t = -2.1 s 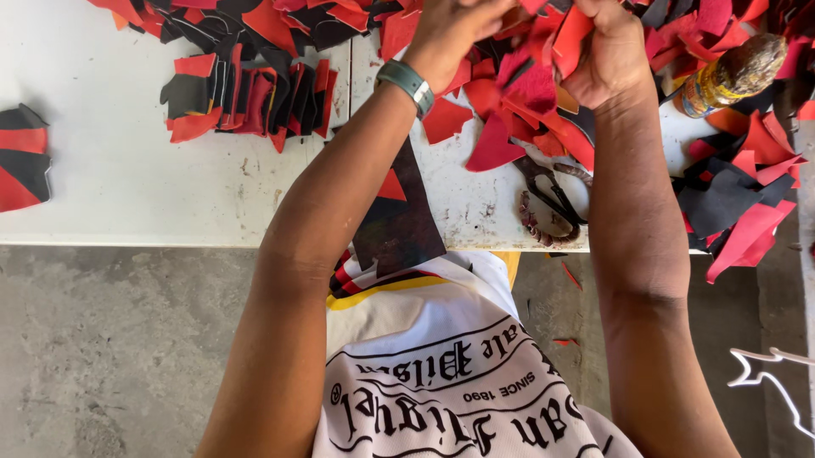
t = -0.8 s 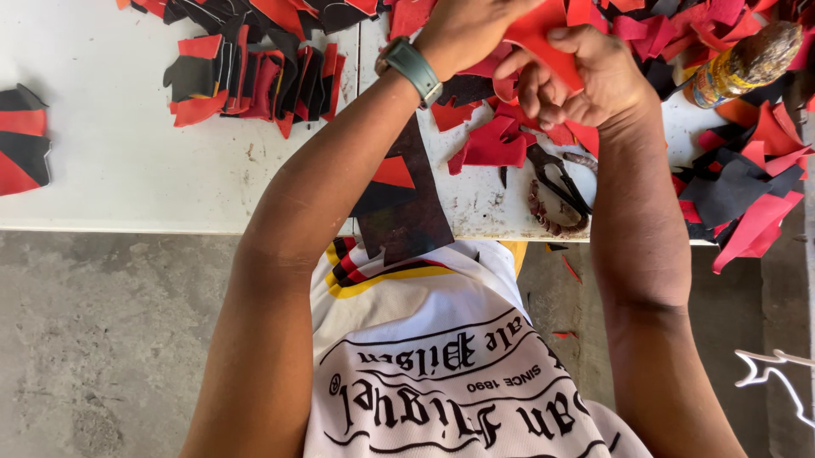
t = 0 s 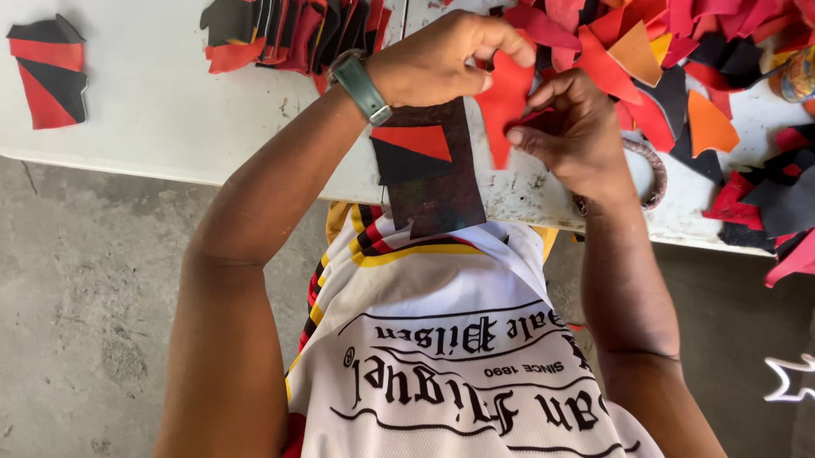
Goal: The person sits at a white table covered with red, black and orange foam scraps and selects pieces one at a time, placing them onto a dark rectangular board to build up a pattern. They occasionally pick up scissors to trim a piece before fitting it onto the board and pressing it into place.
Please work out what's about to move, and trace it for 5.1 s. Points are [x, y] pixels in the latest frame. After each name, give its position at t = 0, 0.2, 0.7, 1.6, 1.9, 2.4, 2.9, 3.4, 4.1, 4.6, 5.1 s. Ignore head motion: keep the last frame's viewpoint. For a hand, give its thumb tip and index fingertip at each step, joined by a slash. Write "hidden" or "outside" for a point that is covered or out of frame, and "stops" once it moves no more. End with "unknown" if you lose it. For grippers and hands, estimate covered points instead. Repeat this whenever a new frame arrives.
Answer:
jagged red foam piece: [504, 102] [490, 120] [476, 127] [479, 132] [486, 128] [479, 134] [479, 133] [477, 135] [477, 132] [482, 131] [567, 105]
left hand: [479, 82]/[521, 62] [456, 100]/[512, 79] [430, 168]/[443, 155] [431, 173]/[452, 157] [430, 172]/[445, 160] [434, 171]/[440, 155] [377, 112]/[383, 99] [433, 177]/[456, 153] [440, 181]/[463, 158] [442, 185]/[467, 153] [440, 152]/[455, 117]
right hand: [510, 130]/[535, 99] [496, 143]/[515, 118] [480, 150]/[481, 110] [485, 154]/[488, 114] [492, 156]/[501, 111] [482, 159]/[494, 110] [482, 159]/[492, 109] [481, 162]/[491, 113] [492, 150]/[493, 98] [491, 129]/[506, 102] [573, 112]/[575, 102]

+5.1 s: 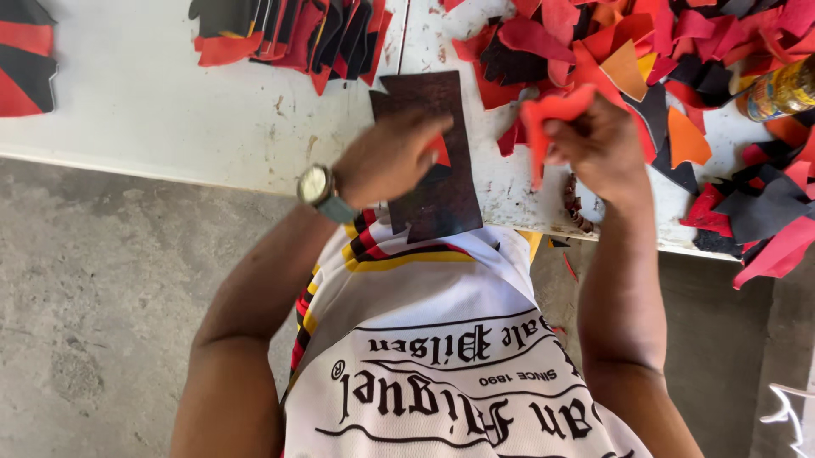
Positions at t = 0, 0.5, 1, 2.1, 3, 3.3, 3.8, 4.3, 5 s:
jagged red foam piece: [548, 117] [621, 115] [588, 120] [583, 112] [604, 120] hidden hidden hidden hidden
triangular red foam piece: hidden hidden outside [495, 32] [501, 44] [535, 68] [472, 149] [471, 158] [477, 165]
left hand: [429, 156]/[444, 123] [510, 8]/outside outside [461, 49]/[470, 20] [476, 70]/[491, 10] [511, 117]/[519, 35] [432, 188]/[455, 165] [430, 188]/[459, 169] [428, 192]/[462, 178]
right hand: [554, 124]/[556, 114] [631, 119]/[634, 102] [599, 123]/[608, 119] [598, 107]/[608, 104] [622, 94]/[670, 72] [548, 81]/[545, 81] [480, 132]/[473, 115] [474, 139]/[467, 124] [479, 147]/[474, 130]

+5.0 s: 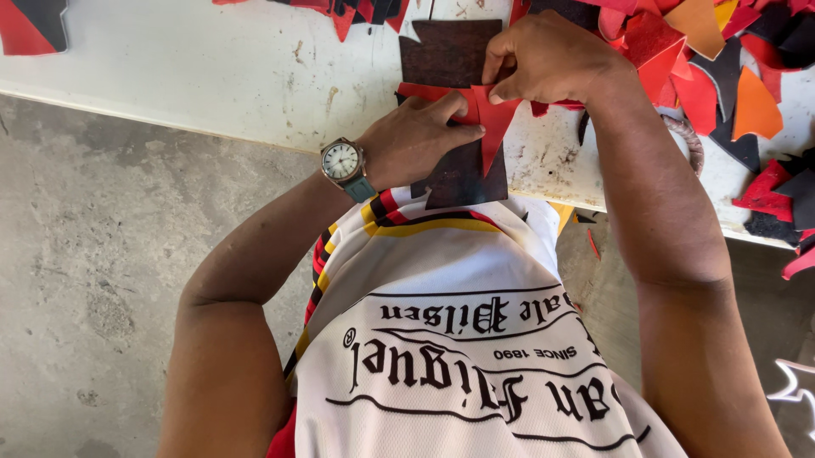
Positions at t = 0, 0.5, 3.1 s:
left hand: [440, 146]/[478, 133] [445, 146]/[478, 132] outside
right hand: [498, 99]/[494, 80] [506, 105]/[503, 85] outside

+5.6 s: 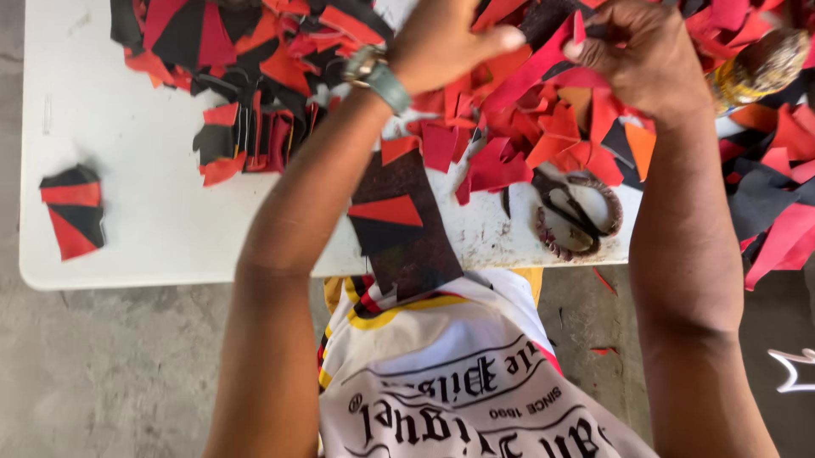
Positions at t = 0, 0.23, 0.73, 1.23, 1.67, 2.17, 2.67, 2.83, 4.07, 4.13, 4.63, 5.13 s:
dark grey foam piece: [548, 18] [544, 8] outside hidden hidden hidden hidden hidden hidden hidden hidden hidden
scissors with wrapped handles: [570, 211] [570, 211] [570, 211] [570, 211] [570, 211] [570, 211] [570, 211] [570, 211] [623, 198] [627, 188] [604, 227] [604, 227]
left hand: [524, 33]/outside [549, 5]/outside outside [395, 143]/[405, 76] [458, 63]/[450, 13] [560, 15]/outside [497, 95]/[521, 58] [463, 146]/[482, 106] unknown
right hand: [573, 54]/[586, 43] [571, 52]/[588, 50] [554, 70]/[560, 52] [599, 163]/[634, 109] [602, 53]/[630, 26] [580, 14]/outside unknown

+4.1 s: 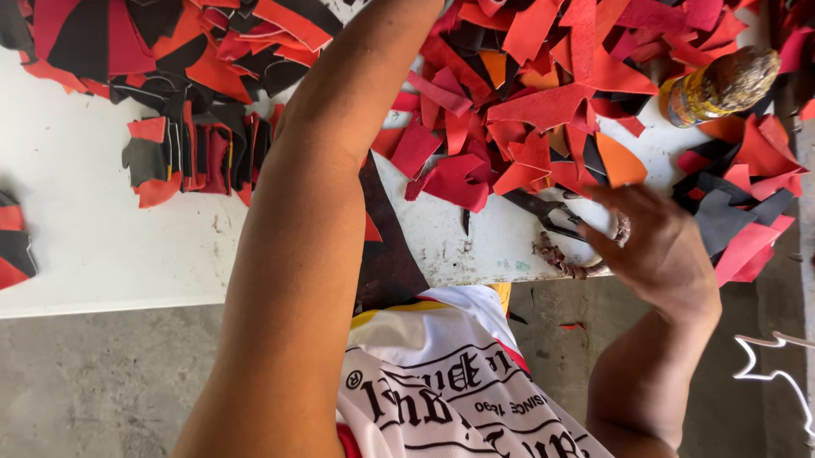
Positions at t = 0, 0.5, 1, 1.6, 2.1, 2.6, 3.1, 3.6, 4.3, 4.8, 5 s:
crimson pointed foam piece: hidden hidden [436, 72] [418, 148] [421, 187] [424, 199] [444, 184] [428, 196] [448, 169] [467, 183] [434, 191]
scissors with wrapped handles: [564, 226] [552, 258] stops

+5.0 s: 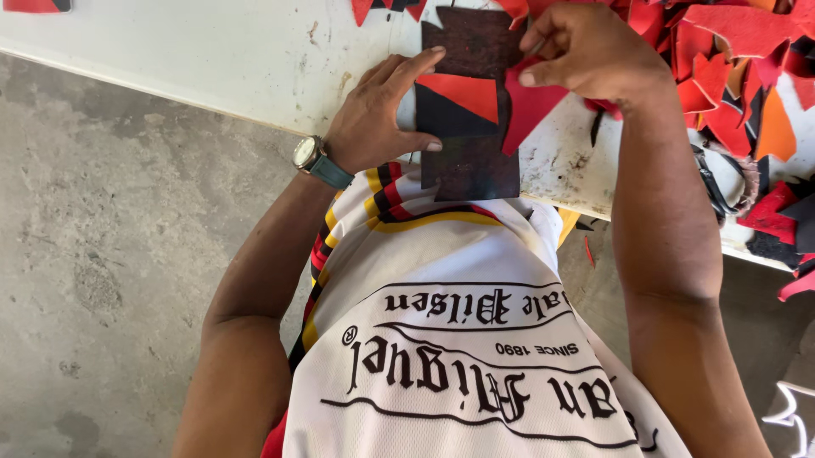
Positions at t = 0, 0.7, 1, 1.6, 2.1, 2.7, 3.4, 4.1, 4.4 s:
crimson pointed foam piece: [528, 102] [516, 103] [516, 107] [510, 118] [505, 127] stops
left hand: [435, 147]/[439, 50] [435, 146]/[442, 81] [434, 148]/[439, 87] [474, 150]/[485, 91] [463, 165]/[476, 114] [468, 164]/[474, 123] [467, 161]/[475, 122] stops
right hand: [523, 79]/[527, 50] [523, 80]/[518, 53] [523, 82]/[521, 57] [520, 96]/[519, 67] [517, 105]/[517, 84] [516, 103]/[508, 86] [514, 104]/[508, 81] [508, 99]/[505, 78] [509, 95]/[502, 76]

